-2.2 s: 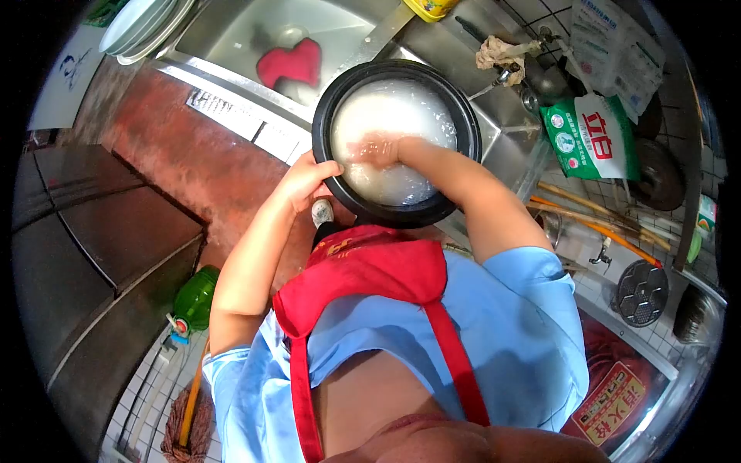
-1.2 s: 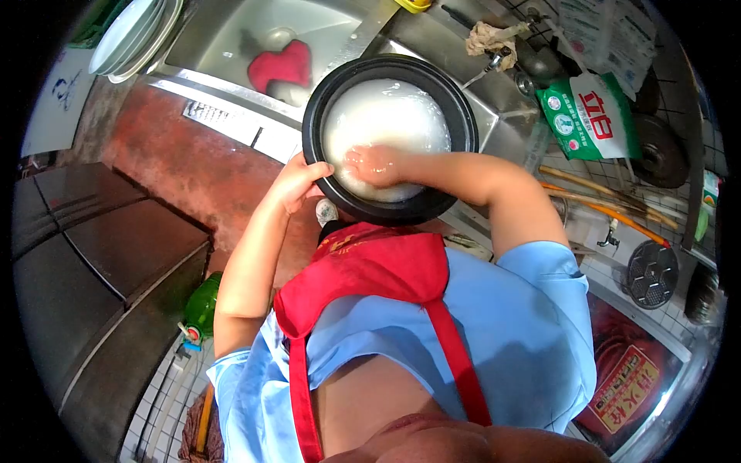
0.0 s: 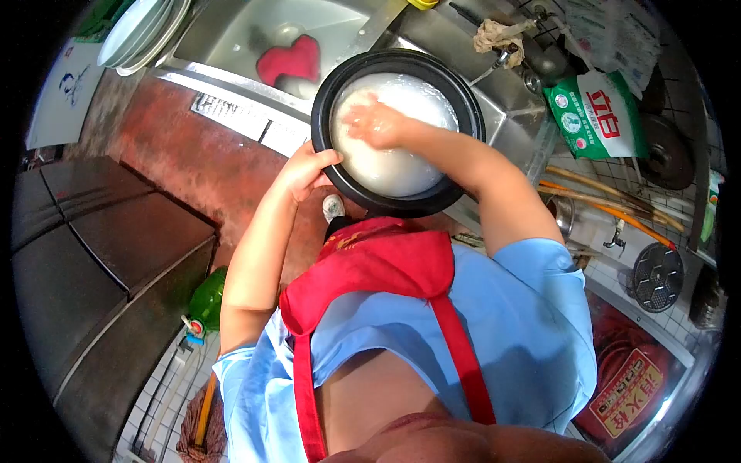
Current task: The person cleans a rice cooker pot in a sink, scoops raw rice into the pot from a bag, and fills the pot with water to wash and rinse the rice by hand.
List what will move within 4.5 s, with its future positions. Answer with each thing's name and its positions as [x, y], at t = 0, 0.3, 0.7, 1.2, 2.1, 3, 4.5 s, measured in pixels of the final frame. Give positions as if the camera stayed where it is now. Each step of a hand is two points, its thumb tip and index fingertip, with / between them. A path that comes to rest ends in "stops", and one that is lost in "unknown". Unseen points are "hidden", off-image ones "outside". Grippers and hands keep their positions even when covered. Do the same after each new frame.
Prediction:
right hand: [361, 135]/[353, 128] [405, 148]/[395, 121] [368, 175]/[364, 159] [406, 141]/[396, 126] [406, 148]/[400, 125] [397, 149]/[388, 139] [471, 121]/[478, 110]

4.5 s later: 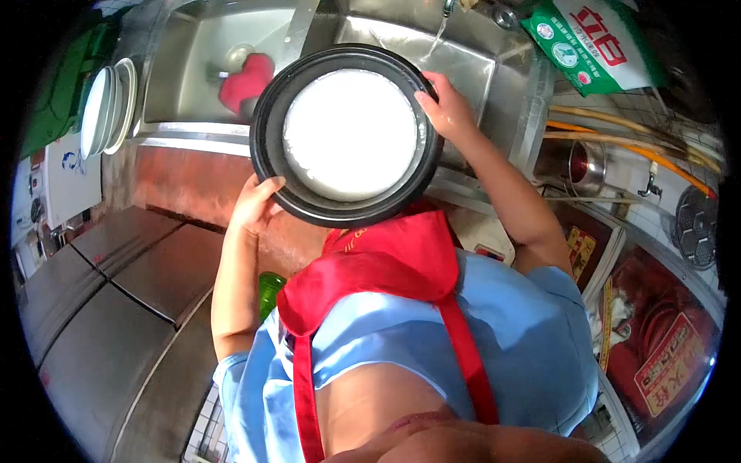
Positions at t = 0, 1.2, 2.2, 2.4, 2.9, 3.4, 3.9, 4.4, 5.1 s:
black rice cooker pot with rice: [347, 135] [371, 118] [376, 112] [377, 111] [380, 108] [381, 107] [384, 105] [386, 103] [390, 102]
left hand: [281, 178]/[286, 171] [303, 129]/[299, 123] [320, 111]/[311, 101] [320, 111]/[314, 101] [330, 105]/[323, 91] [339, 101]/[330, 86] [348, 94]/[340, 82] [355, 89]/[343, 75] [359, 87]/[350, 73]
right hand: [418, 93]/[427, 76] [427, 86]/[429, 77] [429, 88]/[429, 80] stops

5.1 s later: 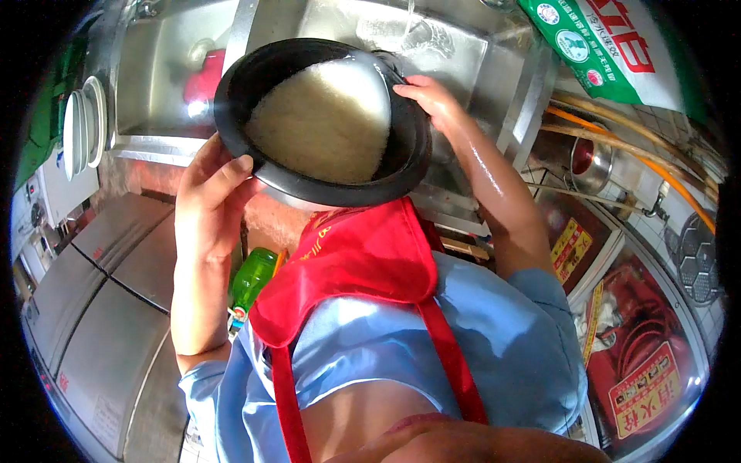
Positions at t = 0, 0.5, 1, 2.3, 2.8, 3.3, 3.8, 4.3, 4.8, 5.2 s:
black rice cooker pot with rice: [323, 124] [373, 65] [390, 38] [388, 32] stops
left hand: [246, 155]/[248, 122] [300, 103]/[301, 89] [327, 71]/[319, 59] [346, 67]/[349, 66] [348, 70]/[352, 70] [349, 72]/[354, 73] [351, 73]/[354, 75] [352, 74]/[354, 75] [347, 70]/[349, 72] [339, 66]/[341, 66]
right hand: [396, 85]/[393, 82] [447, 34]/[449, 29] [463, 16]/[475, 10] outside outside outside outside outside [468, 16]/outside [445, 102]/[444, 106]

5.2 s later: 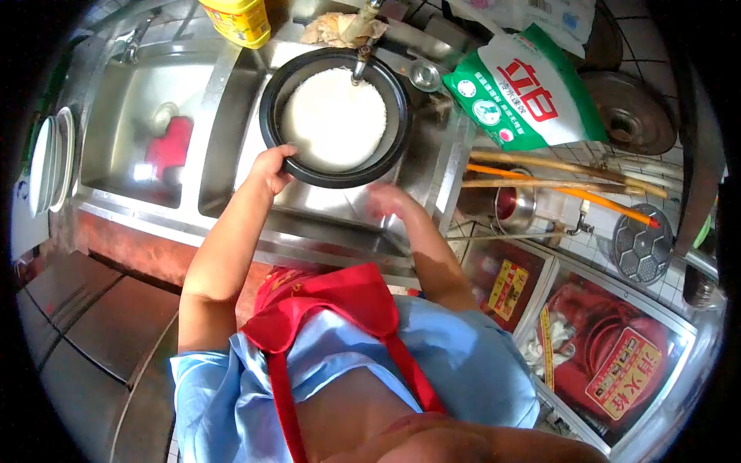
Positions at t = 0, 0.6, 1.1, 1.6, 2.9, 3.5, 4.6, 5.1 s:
right hand: [379, 177]/[379, 180] [391, 126]/[399, 127] [351, 52]/[373, 60] [356, 63]/[375, 54] [324, 116]/[307, 106] [331, 163]/[340, 129] [316, 161]/[311, 145] [344, 150]/[342, 132]

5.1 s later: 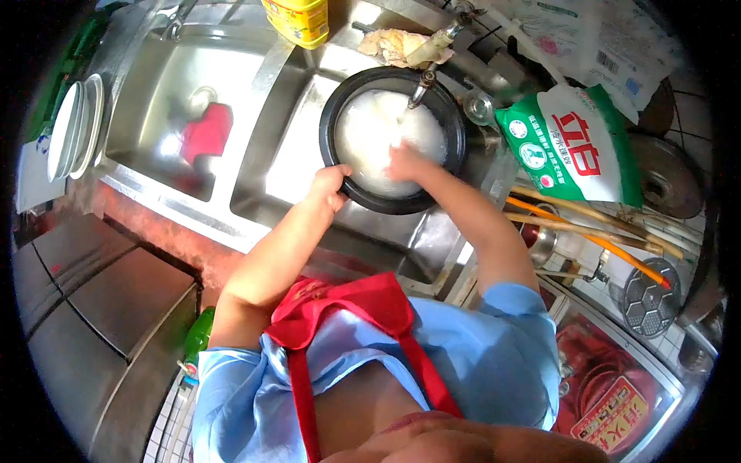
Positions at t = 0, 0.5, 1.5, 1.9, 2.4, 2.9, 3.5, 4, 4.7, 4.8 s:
black rice cooker pot with rice: [394, 140] [393, 139] [390, 139] [390, 140] [383, 143] [352, 186] [329, 223] [302, 260] [292, 268] [291, 269]
left hand: [350, 167]/[351, 167] [349, 165]/[351, 165] [350, 165]/[350, 164] [348, 165]/[349, 164] [337, 173]/[325, 157] [297, 209]/[291, 197] [258, 253]/[254, 239] [240, 280]/[235, 267] stops
right hand: [387, 169]/[386, 149] [401, 150]/[396, 147] [417, 73]/[433, 81] [420, 79]/[436, 92] [448, 132]/[460, 130] [423, 172]/[424, 174] [416, 216]/[422, 210] [387, 254]/[399, 239] [324, 291]/[323, 251] [318, 295]/[309, 258]

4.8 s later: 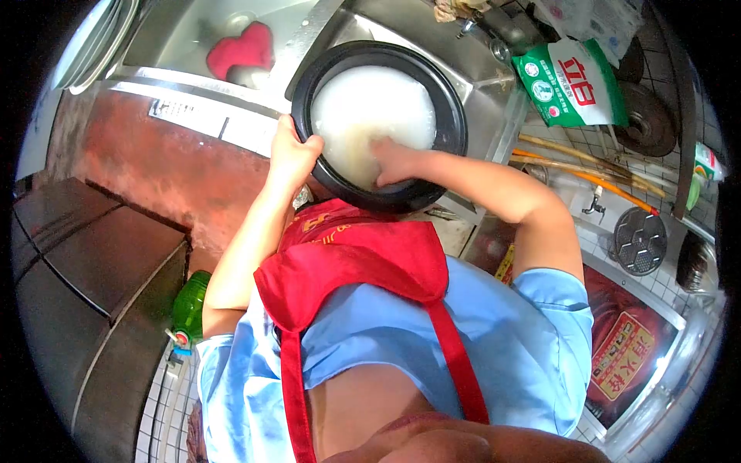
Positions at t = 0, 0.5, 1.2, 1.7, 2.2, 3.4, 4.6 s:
right hand: [378, 183]/[368, 147] [354, 149]/[329, 141] [392, 177]/[382, 148] [348, 154]/[338, 152] [386, 139]/[378, 111] [396, 165]/[390, 148] [390, 126]/[378, 113]

